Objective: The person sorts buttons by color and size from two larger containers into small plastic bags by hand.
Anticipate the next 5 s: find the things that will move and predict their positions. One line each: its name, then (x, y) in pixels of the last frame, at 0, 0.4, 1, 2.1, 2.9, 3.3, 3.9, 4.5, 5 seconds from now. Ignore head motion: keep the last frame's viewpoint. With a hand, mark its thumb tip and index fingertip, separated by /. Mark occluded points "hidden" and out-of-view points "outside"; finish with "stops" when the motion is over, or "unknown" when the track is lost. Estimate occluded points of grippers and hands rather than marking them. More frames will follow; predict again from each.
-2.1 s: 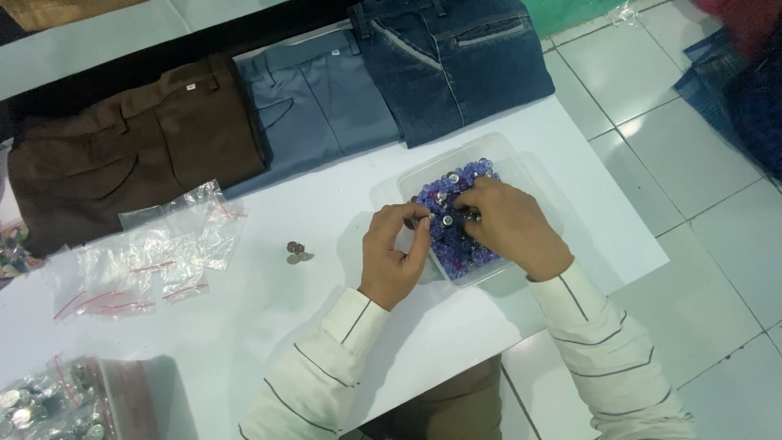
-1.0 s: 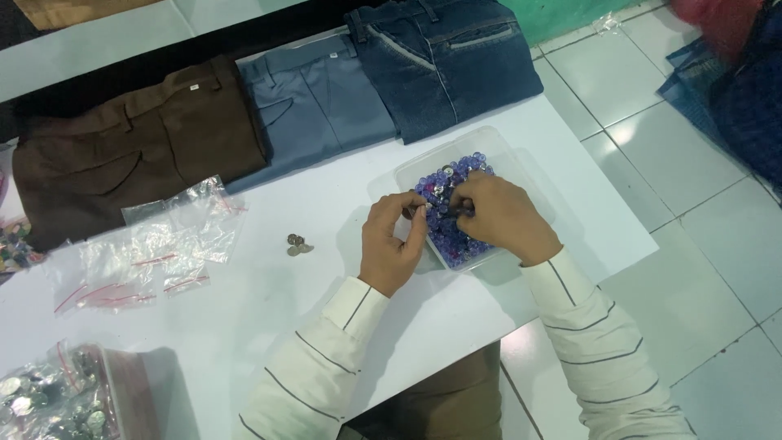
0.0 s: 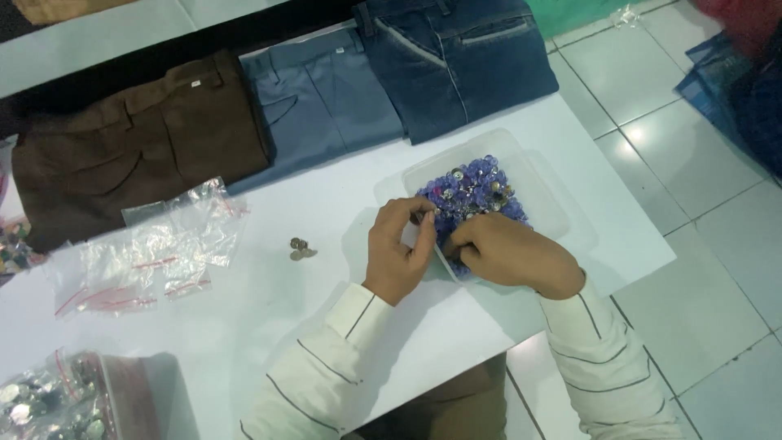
small dark metallic button: (418, 216) (418, 215) (421, 216) (421, 219) (420, 219) (420, 220) (421, 221) (417, 224) (405, 233)
small silver button: hidden hidden hidden hidden hidden hidden hidden (450, 218) (421, 229)
left hand: (428, 213)/(434, 208) (427, 214)/(434, 208) (430, 213)/(437, 209) (430, 216)/(436, 211) (429, 216)/(436, 211) (429, 217)/(437, 211) (430, 218)/(436, 212) (429, 221)/(436, 216) (407, 232)/(414, 227)
right hand: (461, 252)/(450, 258) (501, 218)/(482, 216) (474, 234)/(461, 231) (464, 236)/(464, 238) (459, 232)/(454, 231) (473, 235)/(463, 231) (465, 250)/(461, 245) (459, 222)/(454, 218) (434, 236)/(430, 231)

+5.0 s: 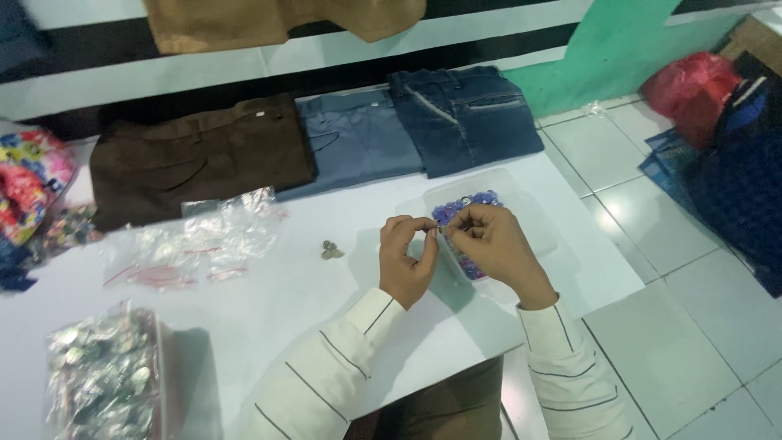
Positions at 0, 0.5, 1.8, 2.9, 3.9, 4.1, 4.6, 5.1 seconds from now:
small dark metallic button: (430, 231) (358, 252) (327, 257) hidden hidden hidden hidden hidden
small silver button: (442, 230) (365, 251) (336, 258) (340, 263) hidden hidden hidden hidden
left hand: (432, 230)/(438, 226) (356, 253)/(360, 249) (326, 262)/(326, 260) (321, 268)/(319, 254) (325, 257)/(331, 242) (324, 258)/(331, 241) (325, 262)/(327, 248) (325, 263)/(323, 246)
right hand: (453, 236)/(449, 232) (372, 257)/(367, 253) (345, 260)/(344, 260) (351, 261)/(349, 251) (348, 262)/(343, 241) (347, 266)/(344, 244) (349, 266)/(346, 252) (354, 268)/(350, 253)

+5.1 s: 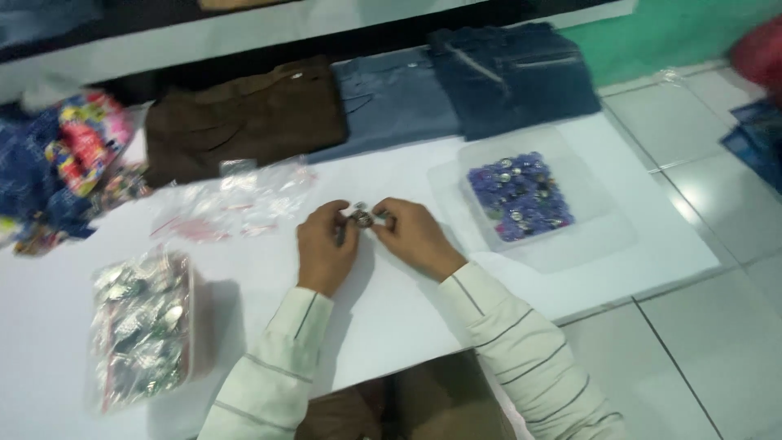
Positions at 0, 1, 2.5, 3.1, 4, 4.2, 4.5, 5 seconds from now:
left hand: (349, 223)/(348, 206) (484, 221)/(497, 214) (473, 185)/(487, 180) (488, 192)/(489, 176) (483, 190)/(486, 187) stops
right hand: (377, 228)/(374, 214) (469, 307)/(463, 301) (515, 213)/(513, 214) (495, 183)/(490, 182) (512, 182)/(488, 195) (537, 167)/(515, 168) (508, 228)/(501, 241) (493, 209)/(479, 206)

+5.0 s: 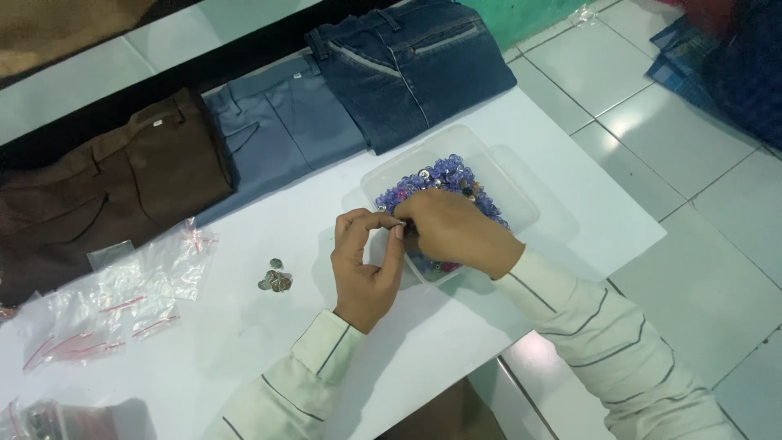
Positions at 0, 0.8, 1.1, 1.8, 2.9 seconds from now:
small greenish metallic button: (404, 225) (394, 230) (396, 233) (392, 231) (316, 262)
left hand: (394, 227)/(399, 224) (387, 236)/(392, 231) (390, 237)/(393, 232) (387, 235)/(392, 233) (309, 267)/(313, 260)
right hand: (421, 236)/(406, 233) (454, 205)/(445, 208) (459, 221)/(456, 219) (435, 203)/(425, 200) (332, 247)/(321, 234)

